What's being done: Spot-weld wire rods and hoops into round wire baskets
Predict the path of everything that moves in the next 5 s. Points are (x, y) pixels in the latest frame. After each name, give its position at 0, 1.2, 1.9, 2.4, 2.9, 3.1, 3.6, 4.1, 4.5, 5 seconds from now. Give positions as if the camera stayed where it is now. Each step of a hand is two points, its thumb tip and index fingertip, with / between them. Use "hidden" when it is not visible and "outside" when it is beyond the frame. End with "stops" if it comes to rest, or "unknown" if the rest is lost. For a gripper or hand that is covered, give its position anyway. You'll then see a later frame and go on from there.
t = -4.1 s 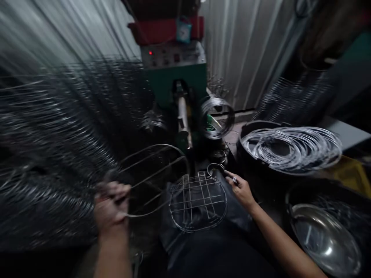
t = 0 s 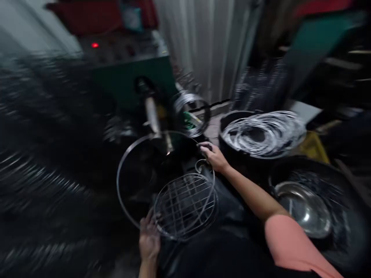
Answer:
round wire grid basket: (185, 207) (182, 208) (183, 207) (183, 207) (182, 209) (182, 209) (185, 205) (167, 196) (149, 185) (162, 180)
plain wire hoop: (165, 185) (183, 206) (184, 206) (184, 206) hidden hidden hidden hidden hidden hidden
bunch of short wire rods: (207, 147) (214, 187) (214, 188) (217, 187) (221, 185) (219, 172) (220, 176) (220, 180) (203, 185) (177, 178)
left hand: (147, 214)/(156, 208) (152, 215)/(154, 207) (155, 217)/(158, 210) (168, 239)/(156, 207) (152, 224)/(145, 200) (151, 198)/(147, 180) (189, 183)/(192, 182) (161, 203)/(155, 172) (162, 190)/(150, 166) (171, 185)/(160, 163)
right hand: (198, 147)/(195, 146) (207, 189)/(204, 183) (207, 190)/(204, 184) (211, 211)/(206, 185) (216, 188)/(212, 179) (216, 174)/(214, 171) (217, 174)/(217, 172) (215, 183)/(213, 180) (197, 192)/(193, 190) (175, 182)/(169, 180)

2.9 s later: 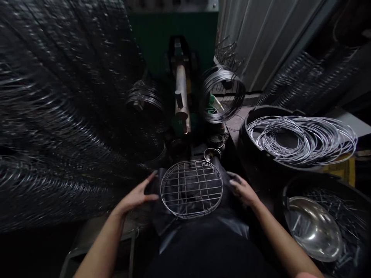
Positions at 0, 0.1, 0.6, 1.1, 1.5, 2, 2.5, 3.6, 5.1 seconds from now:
round wire grid basket: (192, 189) (192, 189) (195, 187) (185, 174) (169, 158) (180, 157) (182, 152) (182, 141) (178, 160)
bunch of short wire rods: (235, 180) (236, 166) (234, 170) (235, 175) (220, 175) (194, 159) (193, 153) (206, 158) (187, 159)
left hand: (163, 192)/(159, 169) (167, 170)/(164, 152) (204, 168)/(205, 168) (178, 179)/(177, 147) (178, 166)/(173, 139) (186, 164)/(181, 140) (184, 158)/(180, 135) (184, 146)/(178, 124) (177, 169)/(173, 147)
right hand: (229, 181)/(226, 171) (233, 167)/(231, 163) (232, 167)/(232, 165) (229, 175)/(228, 172) (213, 179)/(208, 176) (191, 163)/(185, 158) (193, 157)/(186, 155) (202, 153)/(203, 152) (189, 165)/(185, 168)

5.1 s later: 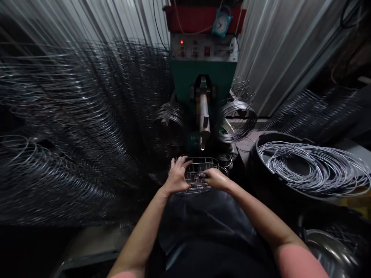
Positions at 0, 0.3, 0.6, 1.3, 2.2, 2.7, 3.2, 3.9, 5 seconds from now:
round wire grid basket: (195, 175) (200, 171) (201, 168) (202, 162) (203, 155) (196, 155) (199, 160) (204, 169) (204, 162)
bunch of short wire rods: (203, 175) (207, 176) (209, 172) (209, 162) (231, 190) (239, 188) (229, 196) (209, 174) (209, 165)
left hand: (192, 184)/(191, 162) (196, 178)/(195, 157) (199, 175)/(198, 155) (199, 166)/(197, 149) (198, 153)/(191, 139) (191, 165)/(176, 148) unknown
right hand: (204, 181)/(200, 183) (208, 181)/(201, 175) (210, 176)/(203, 173) (207, 165)/(202, 164) (227, 185)/(228, 184) (234, 188)/(233, 187) (224, 201)/(218, 198) (209, 177)/(203, 175) (205, 167)/(203, 166)

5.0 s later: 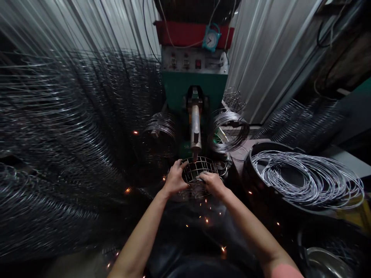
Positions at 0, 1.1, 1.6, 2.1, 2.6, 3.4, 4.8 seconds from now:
round wire grid basket: (196, 176) (191, 164) (186, 172) (193, 184) (192, 182) (194, 171) (187, 166)
bunch of short wire rods: (202, 179) (235, 202) (230, 205) (200, 185) (201, 187) (201, 172) (230, 216)
left hand: (190, 183)/(188, 162) (186, 178)/(171, 155) (180, 180)/(169, 166) (189, 195)/(189, 171) (188, 191)/(186, 168) (191, 177)/(187, 158) (182, 178)/(167, 162)
right hand: (198, 181)/(195, 180) (233, 196)/(233, 193) (226, 210)/(222, 203) (198, 189)/(195, 188) (197, 190)/(192, 187) (198, 175)/(194, 173) (226, 213)/(225, 210)

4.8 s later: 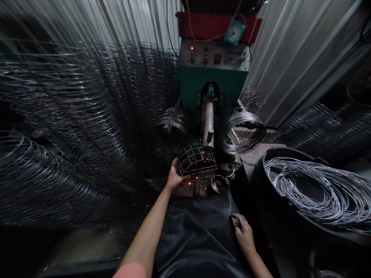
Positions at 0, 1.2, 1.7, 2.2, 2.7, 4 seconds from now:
round wire grid basket: (196, 164) (198, 182) (199, 171) (198, 169) (197, 163) (200, 186)
bunch of short wire rods: (236, 221) (208, 187) (209, 174) (228, 198) (241, 210) (208, 188)
left hand: (190, 175)/(176, 158) (196, 189)/(198, 165) (198, 178)/(198, 157) (199, 175)/(197, 152) (198, 168)/(194, 147) (193, 194)/(195, 170)
right hand: (232, 217)/(231, 214) (206, 189)/(201, 186) (207, 176)/(203, 174) (226, 197)/(224, 191) (239, 203)/(239, 200) (209, 190)/(204, 192)

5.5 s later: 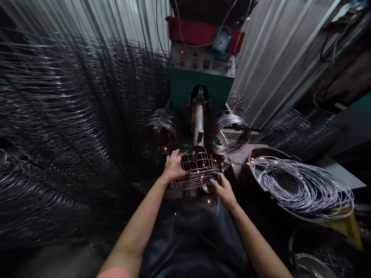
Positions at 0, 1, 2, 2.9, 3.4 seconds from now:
round wire grid basket: (194, 169) hidden (194, 182) (192, 169) (193, 162)
bunch of short wire rods: (219, 179) (224, 218) (200, 187) (212, 184) (218, 206)
right hand: (210, 179)/(209, 174) (220, 214)/(220, 210) (197, 189)/(192, 186) (205, 185)/(205, 180) (215, 200)/(214, 197)

